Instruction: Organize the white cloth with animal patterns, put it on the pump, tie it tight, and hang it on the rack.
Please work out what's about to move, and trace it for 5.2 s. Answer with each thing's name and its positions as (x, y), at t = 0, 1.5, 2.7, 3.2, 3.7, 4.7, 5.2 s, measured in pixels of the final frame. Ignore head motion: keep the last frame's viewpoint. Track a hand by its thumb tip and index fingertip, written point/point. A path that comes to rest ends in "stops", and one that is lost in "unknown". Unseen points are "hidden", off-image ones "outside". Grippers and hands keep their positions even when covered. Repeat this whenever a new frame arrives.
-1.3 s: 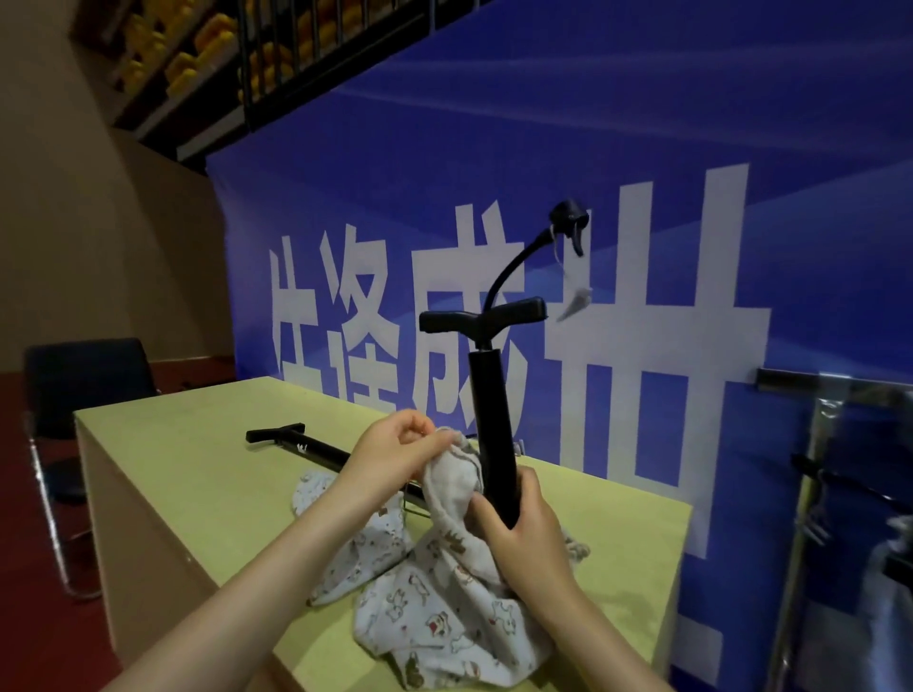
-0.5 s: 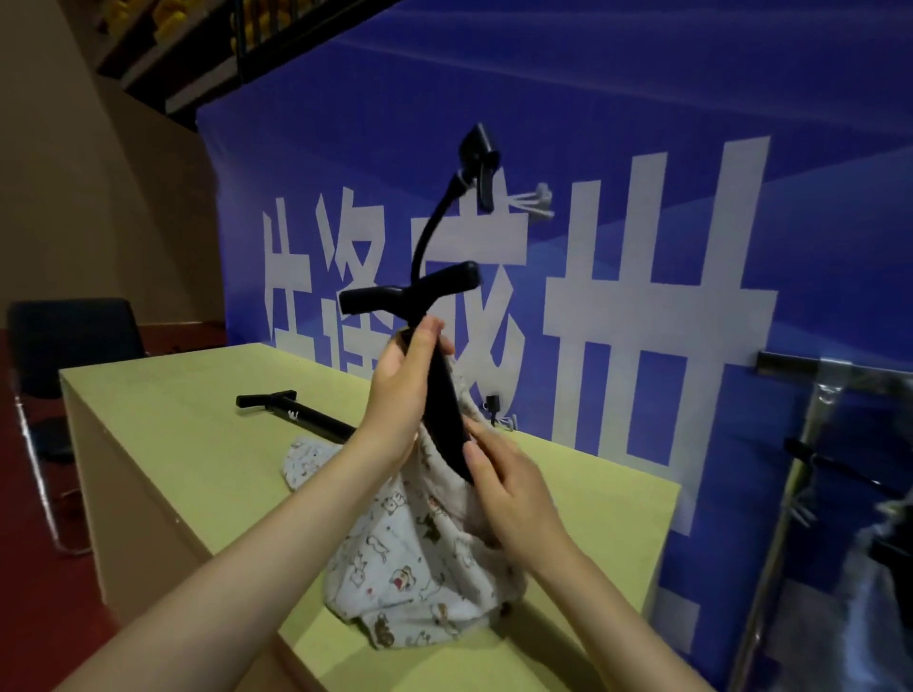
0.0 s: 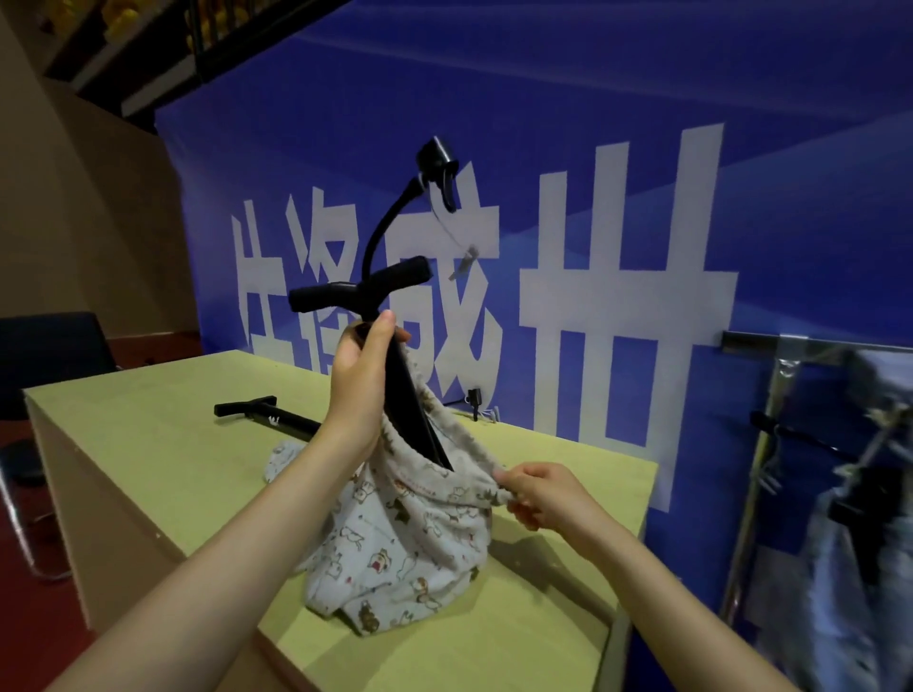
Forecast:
black hand pump: (404, 404) (458, 364) (489, 342) (488, 312) (465, 299) (437, 292) (592, 236)
white animal-print drawstring bag: (404, 531) (474, 489) (486, 501) (488, 483) (471, 476) (450, 475) (580, 488)
left hand: (386, 312)/(401, 329) (475, 310)/(474, 310) (458, 241)/(490, 230) (435, 233)/(454, 207) (415, 237)/(429, 207) (408, 233)/(438, 222) (548, 151)/(554, 195)
right hand: (491, 473)/(500, 497) (476, 261)/(479, 251) (514, 259)/(522, 262) (536, 220)/(518, 207) (541, 221)/(529, 228) (437, 251)/(428, 270) (535, 151)/(549, 155)

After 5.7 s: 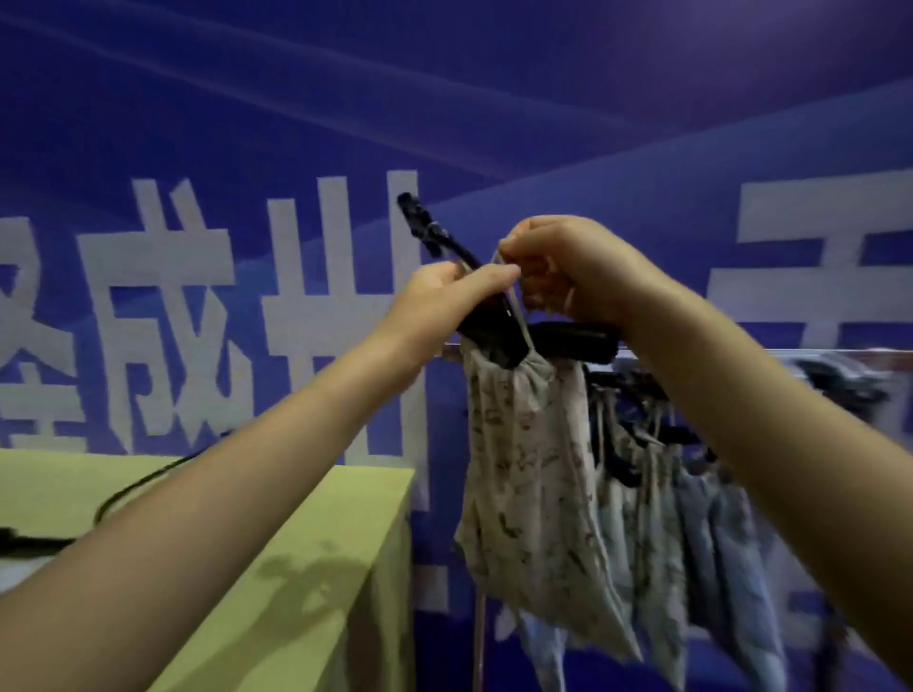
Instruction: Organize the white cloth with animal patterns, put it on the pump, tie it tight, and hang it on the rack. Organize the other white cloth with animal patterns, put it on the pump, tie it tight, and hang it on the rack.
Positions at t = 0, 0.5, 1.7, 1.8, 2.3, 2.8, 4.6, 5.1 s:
black hand pump: (511, 342) (764, 397) (824, 452) (829, 446) (796, 457) hidden hidden hidden
white animal-print drawstring bag: (535, 499) (796, 552) (828, 550) (848, 541) (816, 560) hidden hidden hidden
white animal-print drawstring bag: (14, 574) (14, 574) (14, 574) (14, 574) (14, 574) outside (141, 540) (149, 534)
left hand: (520, 268)/(499, 294) (724, 353)/(731, 366) (819, 409)/(815, 423) (802, 413)/(807, 434) (381, 417)/(400, 427) outside outside/(25, 523) (135, 486)/(161, 489)
right hand: (496, 249)/(503, 255) (729, 334)/(744, 339) (830, 393)/(822, 385) (848, 375)/(843, 360) (461, 425)/(457, 441) (144, 540)/(115, 566) (202, 458)/(170, 477) (162, 468)/(136, 476)

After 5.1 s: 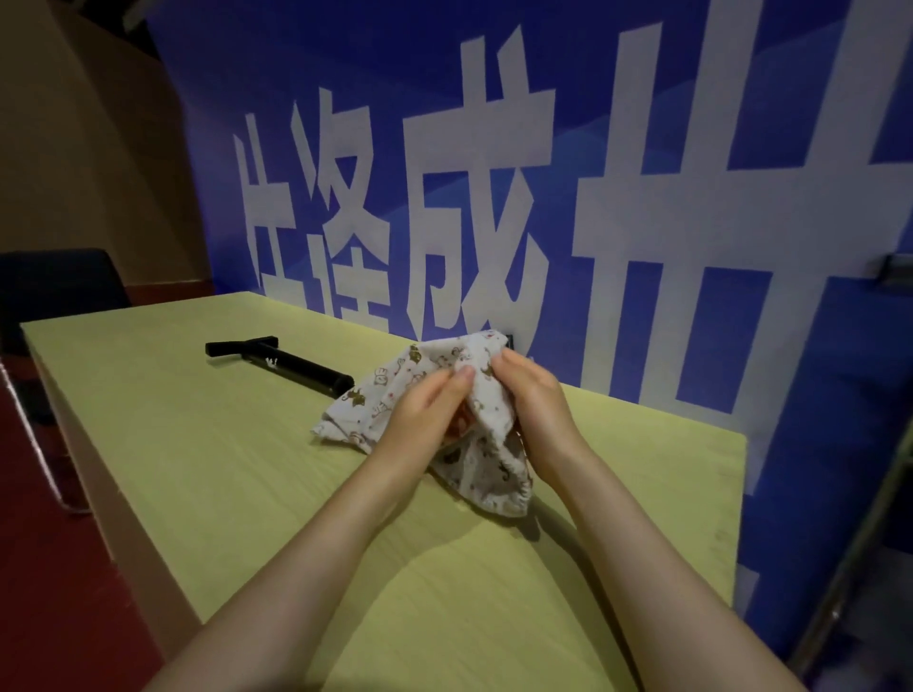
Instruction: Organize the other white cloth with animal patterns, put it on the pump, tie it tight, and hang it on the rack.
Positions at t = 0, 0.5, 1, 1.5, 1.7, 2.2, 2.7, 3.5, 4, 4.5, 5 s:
white animal-print drawstring bag: (464, 421) (437, 422) (447, 438) (480, 426) (502, 430) (488, 429) (417, 426) (423, 427) (425, 433) (432, 427) (413, 427)
small metal inflation needle: hidden hidden hidden hidden hidden hidden hidden hidden hidden (540, 373) (456, 387)
left hand: (471, 367)/(490, 377) (409, 367)/(437, 378) (436, 373)/(464, 386) (437, 365)/(419, 336) (477, 417)/(471, 390) (462, 391)/(459, 399) (333, 341)/(362, 346) (353, 357)/(377, 355) (365, 361)/(369, 367) (376, 347)/(384, 347) (393, 345)/(412, 336)
right hand: (492, 355)/(467, 357) (469, 369)/(471, 382) (475, 408)/(465, 422) (541, 362)/(520, 358) (556, 355)/(537, 356) (518, 348)/(482, 358) (489, 407)/(495, 414) (564, 384)/(552, 396) (534, 418)/(539, 416) (544, 375)/(535, 381) (457, 390)/(451, 407)

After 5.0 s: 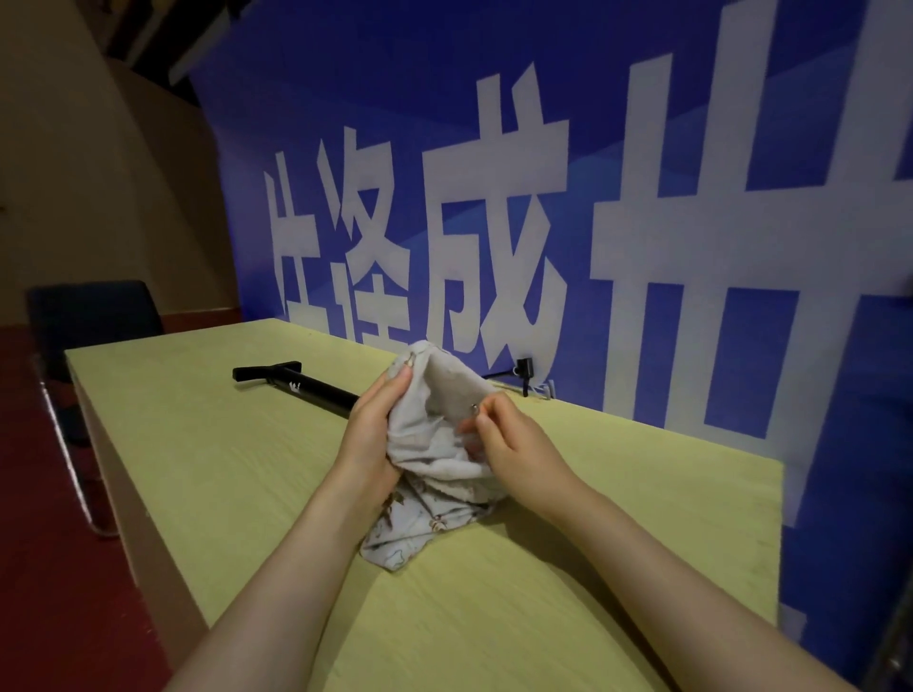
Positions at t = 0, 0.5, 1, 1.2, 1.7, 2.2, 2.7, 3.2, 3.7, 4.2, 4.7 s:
black hand pump: (337, 398) (337, 398) (337, 398) (337, 398) (337, 398) (337, 398) (335, 398) (348, 383) (363, 309) (497, 207) (626, 261)
white animal-print drawstring bag: (432, 449) (431, 454) (418, 444) (438, 448) (520, 352) (404, 462) (415, 499) (420, 499) (413, 499) (368, 491) (368, 491)
small metal inflation needle: (475, 410) (462, 455) hidden hidden hidden hidden hidden hidden hidden hidden hidden
left hand: (413, 368)/(431, 359) (413, 369)/(434, 355) (352, 366)/(367, 357) (358, 368)/(370, 364) (381, 181)/(395, 207) (346, 329)/(354, 360) (353, 445)/(364, 472) (344, 435)/(344, 476) (331, 434)/(343, 470) (430, 183)/(436, 211) (522, 254)/(529, 267)
right hand: (476, 413)/(470, 430) (465, 451)/(454, 443) (472, 449)/(469, 442) (502, 395)/(511, 413) (568, 261)/(621, 288) (532, 433)/(534, 471) (456, 438)/(485, 425) (463, 413)/(465, 439) (517, 388)/(494, 407) (749, 325)/(715, 370) (896, 352)/(874, 412)

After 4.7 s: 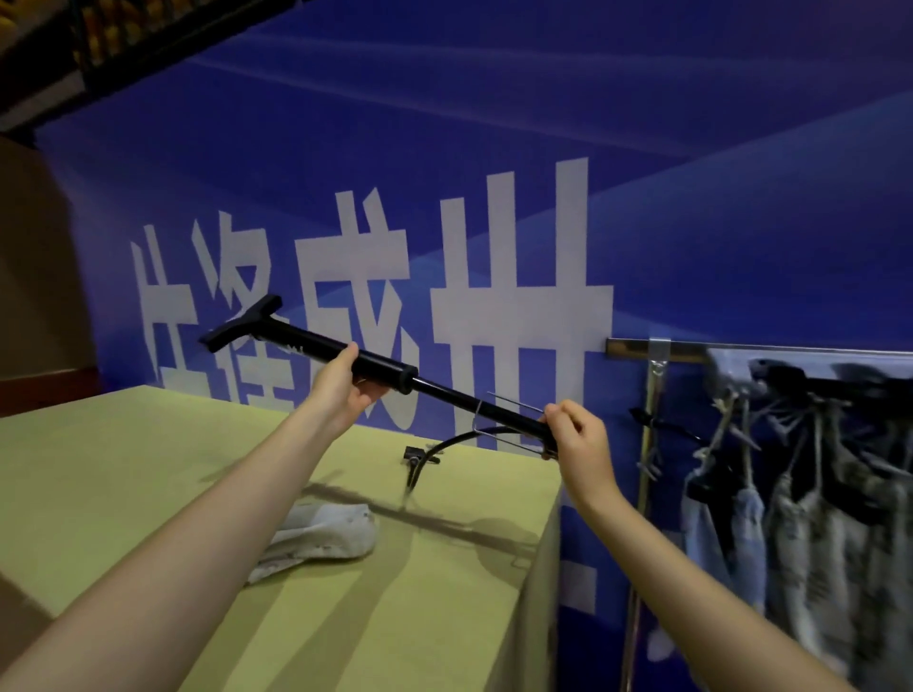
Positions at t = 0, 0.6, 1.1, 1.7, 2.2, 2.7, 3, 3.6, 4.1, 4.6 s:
black hand pump: (392, 374) (374, 350) (367, 357) (376, 390) (386, 410) (370, 418) (362, 438) (348, 471) (350, 497) (349, 530)
left hand: (360, 348)/(369, 354) (373, 335)/(382, 335) (364, 341)/(371, 337) (392, 383)/(404, 386) (417, 408)/(428, 408) (379, 401)/(418, 421) (389, 435)/(402, 457) (386, 434)/(402, 466) (408, 446)/(417, 471) (426, 483)/(417, 516)
right hand: (544, 404)/(545, 435) (513, 427)/(494, 469) (517, 458)/(498, 446) (514, 423)/(501, 415) (499, 426)/(488, 425) (440, 434)/(418, 456) (464, 408)/(455, 415) (469, 355)/(457, 384) (460, 359)/(453, 365) (478, 366)/(471, 366)

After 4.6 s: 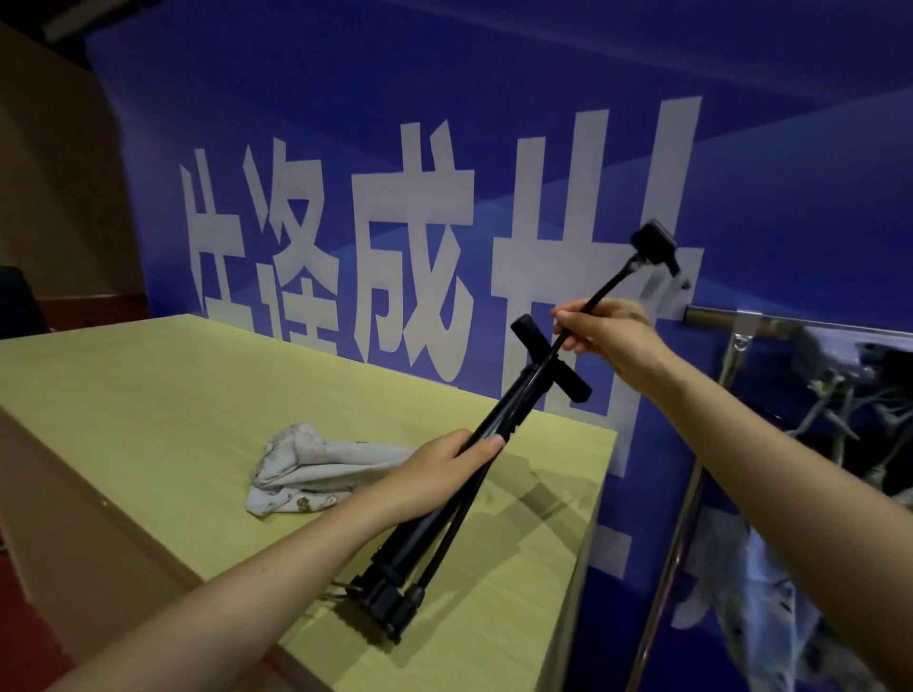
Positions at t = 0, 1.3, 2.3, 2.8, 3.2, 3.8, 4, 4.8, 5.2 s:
black hand pump: (468, 468) (459, 475) (458, 478) (449, 458) (468, 418) (473, 366) (488, 376) (472, 377) (466, 394)
left hand: (501, 433)/(485, 464) (488, 449)/(478, 470) (489, 458)/(477, 478) (468, 416)/(461, 447) (416, 401)/(426, 425) (369, 381)/(383, 398) (385, 389)/(393, 401) (330, 390)/(345, 409) (279, 458)/(252, 460)
right hand: (560, 319)/(553, 318) (557, 327)/(549, 326) (550, 348)/(542, 335) (549, 337)/(524, 362) (523, 342)/(530, 357) (552, 315)/(544, 329) (499, 344)/(489, 362) (436, 369)/(427, 381) (422, 396)/(417, 403)

